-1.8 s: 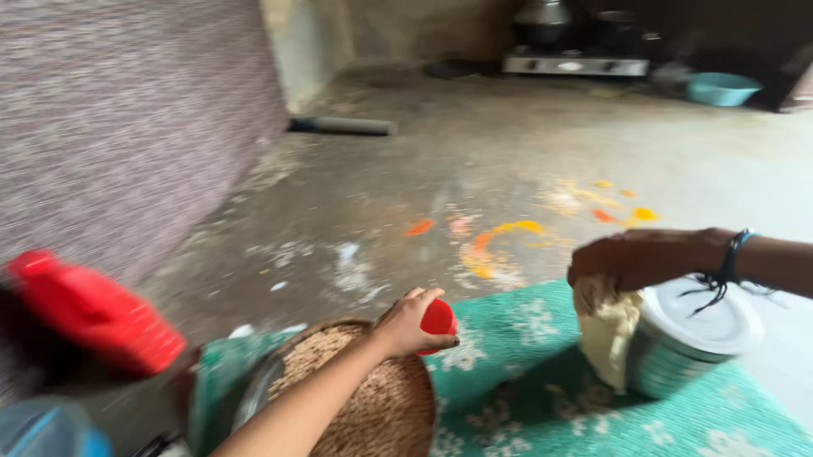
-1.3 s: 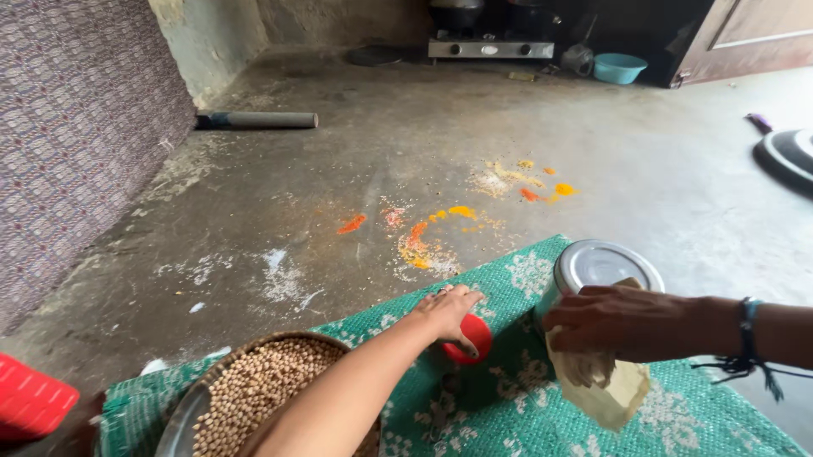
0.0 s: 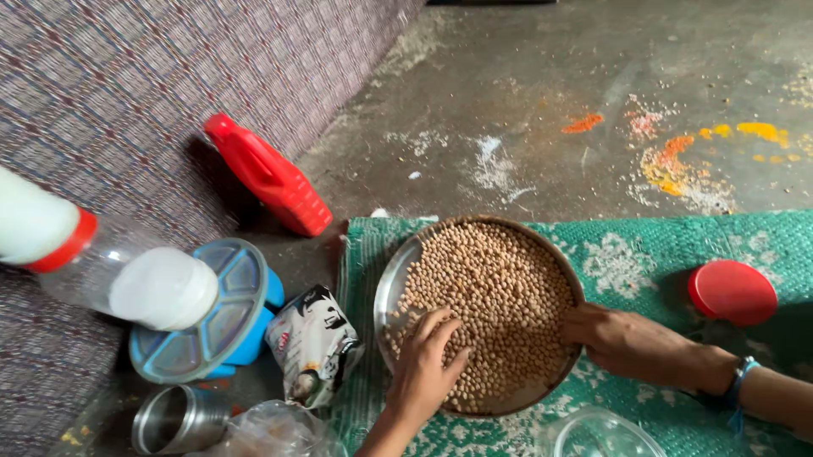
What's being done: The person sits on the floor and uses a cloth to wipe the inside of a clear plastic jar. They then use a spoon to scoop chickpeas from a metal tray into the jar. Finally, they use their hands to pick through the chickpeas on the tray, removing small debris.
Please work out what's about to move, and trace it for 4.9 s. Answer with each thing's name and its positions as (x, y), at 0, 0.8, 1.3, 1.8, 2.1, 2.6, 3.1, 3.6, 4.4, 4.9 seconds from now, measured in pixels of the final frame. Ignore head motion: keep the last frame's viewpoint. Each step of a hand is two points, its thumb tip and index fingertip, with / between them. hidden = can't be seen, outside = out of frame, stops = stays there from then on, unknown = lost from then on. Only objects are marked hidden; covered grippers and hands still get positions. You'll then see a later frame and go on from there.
round metal tray of chickpeas: (480, 315) (482, 311) (482, 315) (539, 358) stops
clear plastic jar: (606, 439) (639, 450) (363, 411) (368, 407) (381, 395) (442, 409) (470, 399) (445, 406) stops
small measuring spoon: hidden (695, 358) (703, 411) outside (614, 356) (574, 384) (539, 398) (579, 366) (605, 395) (591, 390)
left hand: (475, 353)/(460, 322) outside/(566, 431) outside/(318, 444) outside/(340, 431) (419, 429)/(343, 376) (448, 444)/(446, 353) (459, 439)/(478, 348) (453, 456)/(425, 353) stops
right hand: (592, 350)/(566, 341) (682, 349)/(686, 330) (590, 391)/(537, 359) (696, 414)/(650, 378) (666, 326)/(660, 302) (620, 354)/(608, 342) (597, 379)/(580, 364) (642, 347)/(629, 330) (640, 417)/(635, 395) (654, 386)/(634, 386)

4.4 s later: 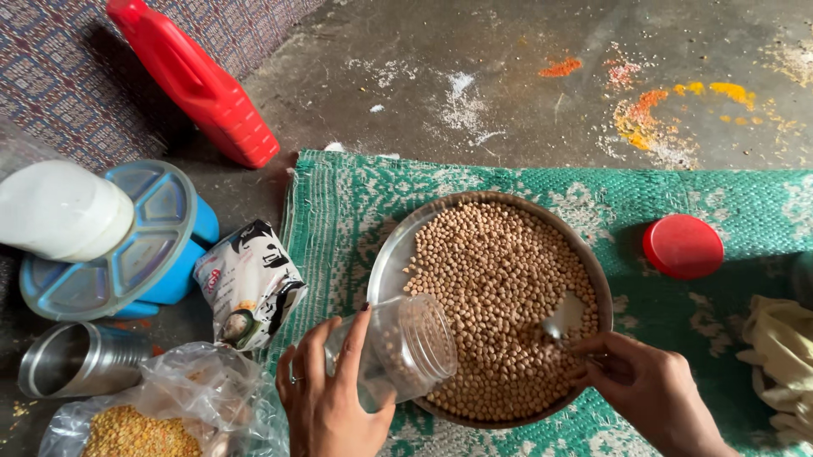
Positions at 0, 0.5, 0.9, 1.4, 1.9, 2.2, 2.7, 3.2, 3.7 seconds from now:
round metal tray of chickpeas: (490, 310) (490, 310) (490, 310) (490, 310) (490, 310) (490, 310) (490, 310) (498, 308) (515, 314)
clear plastic jar: (390, 353) (385, 357) (392, 355) (398, 361) (388, 359) (371, 343) (294, 336) (302, 334) (302, 334)
small measuring spoon: (569, 340) (549, 335) (562, 312) (459, 344) (553, 300) (579, 253) (612, 367) (666, 393) (666, 393)
left hand: (388, 397)/(364, 298) (389, 403)/(369, 299) (387, 409)/(364, 298) (391, 412)/(371, 303) (383, 399)/(377, 305) (377, 389)/(325, 305) (343, 386)/(251, 365) (418, 376)/(405, 372) (421, 375)/(395, 357)
right hand: (584, 367)/(582, 345) (600, 337)/(581, 337) (615, 317)/(595, 314) (505, 375)/(485, 352) (592, 323)/(577, 301) (607, 279)/(598, 256) (662, 336)/(641, 339) (613, 312)/(617, 320) (628, 326)/(639, 331)

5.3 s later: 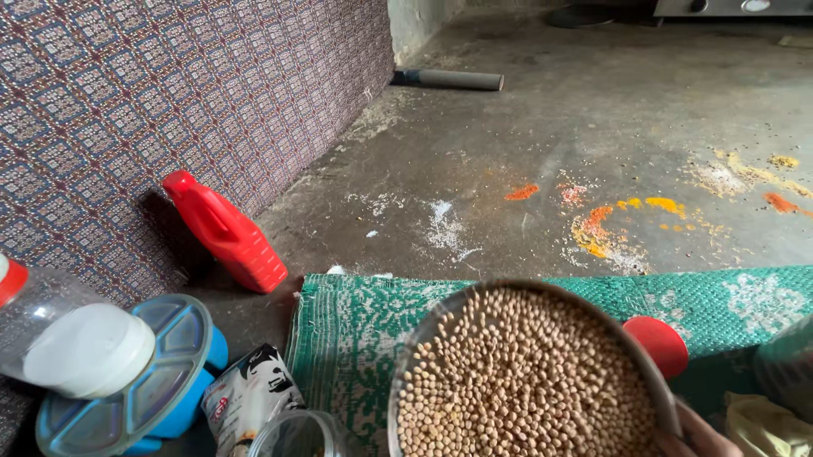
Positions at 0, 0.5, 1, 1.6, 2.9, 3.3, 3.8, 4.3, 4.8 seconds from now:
round metal tray of chickpeas: (530, 400) (528, 406) (527, 394) (518, 430) (514, 419) stops
right hand: (662, 431)/(658, 391) (662, 433)/(654, 394) (656, 415)/(647, 381) (638, 437)/(635, 414) (643, 439)/(643, 411) (648, 437)/(642, 412) (661, 416)/(652, 409) (626, 374)/(620, 355) (609, 388)/(607, 360)

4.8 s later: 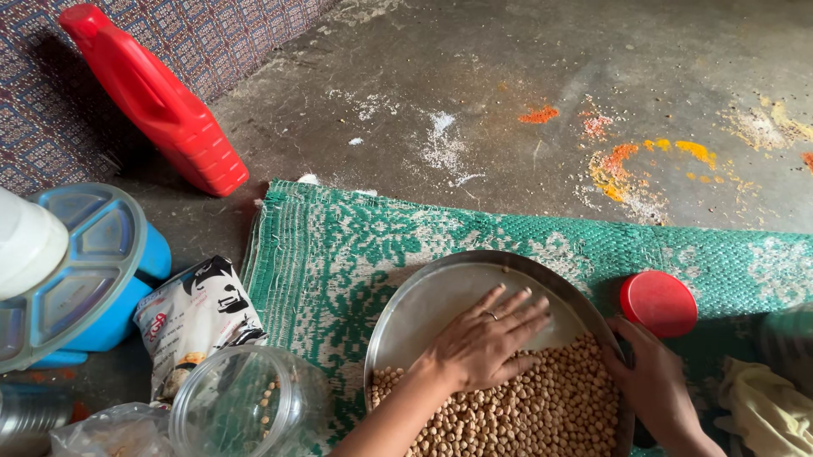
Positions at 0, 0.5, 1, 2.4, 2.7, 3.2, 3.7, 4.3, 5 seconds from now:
left hand: (532, 352)/(539, 301) (536, 367)/(552, 318) (497, 306)/(497, 265) (439, 251)/(404, 213) (466, 303)/(438, 257) (495, 334)/(430, 285) (521, 325)/(510, 266) (397, 314)/(361, 279) (382, 421)/(359, 378)
right hand: (604, 350)/(607, 321) (604, 346)/(608, 318) (605, 348)/(610, 321) (561, 340)/(537, 295) (564, 306)/(546, 246) (585, 310)/(583, 286) (584, 309)/(583, 282) (616, 325)/(604, 294) (600, 339)/(591, 308)

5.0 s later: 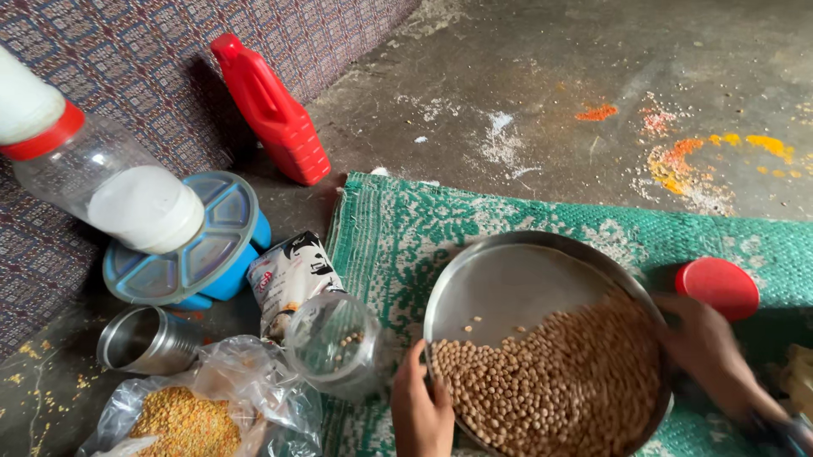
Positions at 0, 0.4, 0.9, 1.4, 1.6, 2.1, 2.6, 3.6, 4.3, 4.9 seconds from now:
round metal tray of chickpeas: (547, 349) (553, 349) (542, 357) (542, 384) (533, 385) (515, 330) stops
left hand: (439, 376)/(420, 338) (449, 356)/(426, 311) (431, 335)/(425, 285) (434, 412)/(416, 362) (417, 403)/(413, 352) (455, 413)/(438, 374) (444, 399)/(443, 383) (479, 379)/(478, 374) (474, 357)/(464, 346) (486, 346)/(477, 336)
right hand: (650, 326)/(642, 296) (666, 326)/(675, 291) (651, 374)/(661, 328) (648, 356)/(658, 327) (648, 428)/(661, 385) (609, 299)/(606, 270) (681, 379)/(673, 344) (518, 387)/(499, 350) (514, 356)/(516, 339) (516, 347)/(514, 335)

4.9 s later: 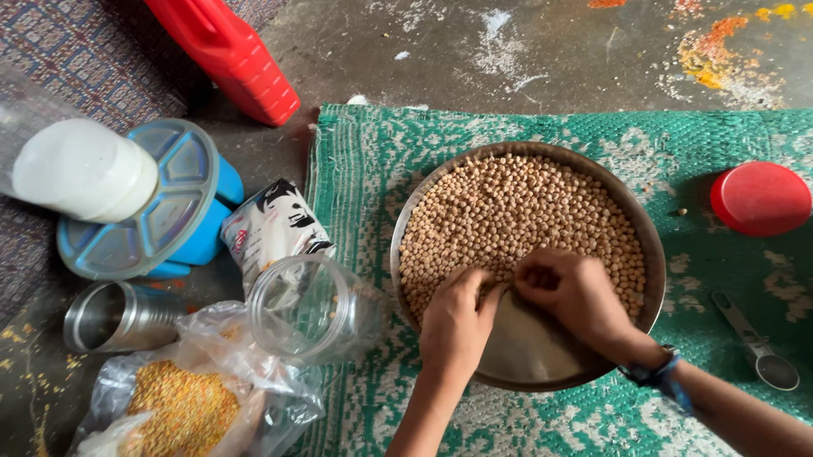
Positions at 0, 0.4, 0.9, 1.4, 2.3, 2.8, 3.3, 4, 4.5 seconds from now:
left hand: (494, 287)/(484, 277) (491, 284)/(485, 286) (503, 290)/(490, 276) (486, 289)/(474, 279) (486, 291)/(475, 283) (485, 289)/(471, 278) (452, 276)/(458, 279) (480, 295)/(468, 288) (467, 275)/(470, 284)
right hand: (528, 285)/(525, 271) (550, 266)/(542, 273) (517, 292)/(517, 271) (517, 284)/(518, 269) (511, 282)/(509, 268) (509, 285)/(514, 271) (536, 289)/(533, 270) (539, 296)/(541, 281) (597, 252)/(583, 255)

